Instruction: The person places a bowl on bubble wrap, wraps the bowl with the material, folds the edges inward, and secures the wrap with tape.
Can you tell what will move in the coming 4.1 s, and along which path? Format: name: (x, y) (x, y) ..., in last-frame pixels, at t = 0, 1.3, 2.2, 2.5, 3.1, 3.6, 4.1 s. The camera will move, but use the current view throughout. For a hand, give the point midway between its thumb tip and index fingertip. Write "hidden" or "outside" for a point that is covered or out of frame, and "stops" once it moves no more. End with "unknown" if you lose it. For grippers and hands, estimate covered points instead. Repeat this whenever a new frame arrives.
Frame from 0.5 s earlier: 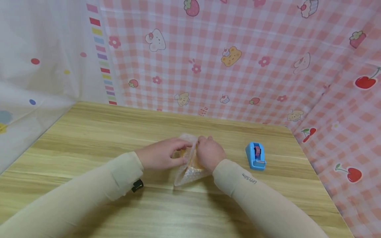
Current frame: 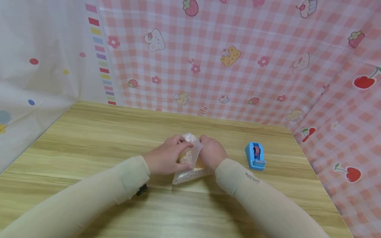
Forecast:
bubble wrap around a yellow bowl: (190, 160) (195, 158) (197, 157) (197, 157) (200, 158) stops
left hand: (193, 154) (198, 149) (200, 151) unknown
right hand: (198, 145) (202, 136) (203, 143) (204, 144) (214, 146) (244, 144) (255, 152)

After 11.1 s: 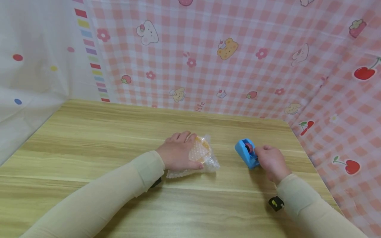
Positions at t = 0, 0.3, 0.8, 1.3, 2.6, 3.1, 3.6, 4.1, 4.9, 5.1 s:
right hand: (251, 149) (252, 152) (252, 153) (252, 154) (252, 156) (256, 162) (254, 165) stops

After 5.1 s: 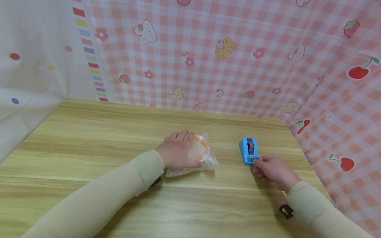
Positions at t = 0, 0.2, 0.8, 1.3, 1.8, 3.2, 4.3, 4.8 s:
right hand: (251, 163) (251, 164) (251, 164) (251, 164) (252, 165) (232, 152) (208, 147) (205, 149)

